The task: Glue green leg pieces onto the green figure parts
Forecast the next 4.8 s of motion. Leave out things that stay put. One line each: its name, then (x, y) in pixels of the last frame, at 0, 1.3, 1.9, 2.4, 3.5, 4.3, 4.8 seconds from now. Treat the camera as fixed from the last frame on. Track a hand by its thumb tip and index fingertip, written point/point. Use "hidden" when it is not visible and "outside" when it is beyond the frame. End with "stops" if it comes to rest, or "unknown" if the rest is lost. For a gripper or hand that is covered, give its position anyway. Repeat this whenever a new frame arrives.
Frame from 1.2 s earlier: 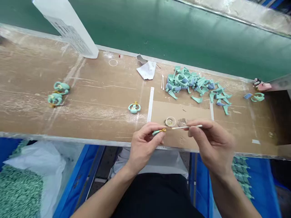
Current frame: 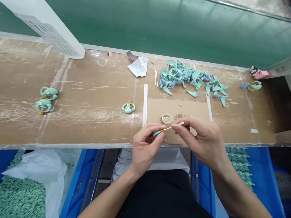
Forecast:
right hand: (174, 125)/(175, 133) (177, 125)/(176, 133) (177, 125)/(176, 132) (178, 127)/(177, 134) (180, 126)/(179, 133) stops

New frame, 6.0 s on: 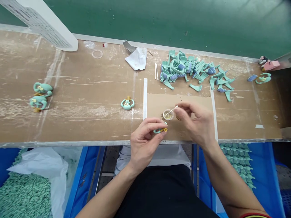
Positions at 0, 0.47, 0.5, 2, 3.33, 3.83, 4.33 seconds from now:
green and orange figure part: (160, 130) (160, 130) (159, 130) (165, 133) (159, 142) (158, 157) (170, 146)
green leg piece: (196, 88) (193, 86) (193, 86) (178, 142) (168, 145) (162, 164) (165, 164)
left hand: (167, 132)/(169, 129) (166, 132)/(167, 129) (166, 132)/(167, 129) (168, 135)/(173, 130) (171, 149)/(171, 143) (168, 163)/(175, 154) (167, 142)/(169, 121)
right hand: (178, 108)/(178, 109) (193, 88)/(191, 86) (192, 88)/(190, 87) (175, 131)/(175, 139) (167, 155)/(171, 156) (172, 158)/(172, 151) (177, 149)/(173, 147)

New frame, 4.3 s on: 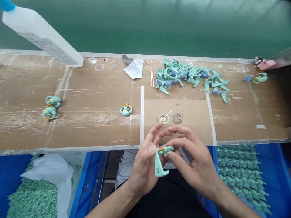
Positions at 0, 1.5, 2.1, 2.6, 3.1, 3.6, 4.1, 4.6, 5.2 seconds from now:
white cotton swab: (167, 114) (167, 114) (164, 116) (166, 117) (166, 124) (164, 124) (171, 120) (169, 128) (170, 129)
green and orange figure part: (165, 150) (261, 80) stops
green leg piece: (159, 166) (250, 84) stops
green and orange figure part: (126, 110) (126, 110) (129, 117) (147, 130) (142, 132) (142, 132) (146, 132) (151, 134) (154, 136)
left hand: (159, 145)/(164, 125) (110, 110)/(110, 106) (136, 119)/(131, 114) (149, 130)/(150, 125) (146, 129)/(152, 128) (146, 130)/(152, 128) (153, 131)/(157, 130) (160, 135)/(161, 133) (163, 136)/(165, 133)

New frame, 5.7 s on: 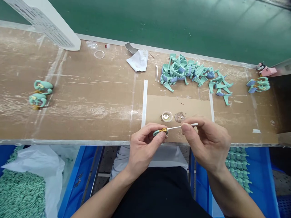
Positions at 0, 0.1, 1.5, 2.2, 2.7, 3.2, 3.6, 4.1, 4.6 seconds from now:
white cotton swab: (181, 127) (180, 127) (179, 130) (179, 130) (177, 115) (169, 111) stops
green leg piece: (226, 99) (226, 99) (226, 99) (226, 99) (226, 99) (226, 99) (230, 99) (200, 119) (192, 122)
right hand: (183, 126)/(184, 132) (183, 126)/(183, 132) (181, 129)/(181, 135) (180, 129)/(180, 135) (178, 115)/(177, 120) (228, 95)/(231, 90) (230, 105)/(227, 103) (203, 117)/(198, 116) (190, 122)/(190, 118)

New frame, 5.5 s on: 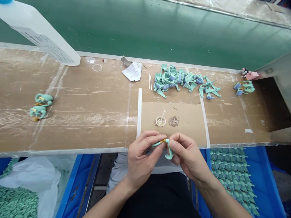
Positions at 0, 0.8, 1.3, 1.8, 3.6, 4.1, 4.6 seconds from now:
green and orange figure part: (159, 143) (165, 147) (156, 143) (153, 148) hidden hidden (249, 95)
green leg piece: (170, 151) (170, 157) (163, 151) (141, 163) hidden hidden (240, 98)
green and orange figure part: (44, 99) (44, 99) (44, 99) (44, 99) (44, 99) (44, 99) (91, 104)
green and orange figure part: (38, 112) (38, 112) (38, 112) (38, 112) hidden hidden (70, 107)
left hand: (164, 143)/(167, 139) (162, 148)/(172, 146) (159, 146)/(165, 141) (143, 143)/(155, 141) (139, 138)/(149, 127) (42, 121)/(43, 112) (97, 107)/(92, 100)
right hand: (169, 141)/(170, 149) (170, 145)/(174, 154) (164, 144)/(166, 151) (158, 154)/(156, 149) unknown

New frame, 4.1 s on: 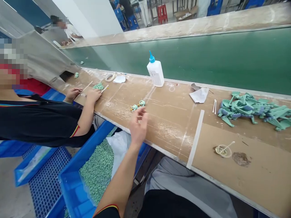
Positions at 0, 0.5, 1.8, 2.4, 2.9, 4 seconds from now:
white cotton swab: (228, 147) (228, 147) (239, 150) (233, 153) (236, 151) (236, 157)
green and orange figure part: (142, 104) (164, 110) (172, 121) stops
green and orange figure part: hidden (158, 111) (203, 142) (207, 146) (214, 148) (219, 151)
left hand: (146, 114)/(146, 109) (168, 113)/(166, 108) (208, 148)/(201, 139) (211, 149)/(216, 152) (217, 154)/(220, 155) (222, 159)/(224, 158)

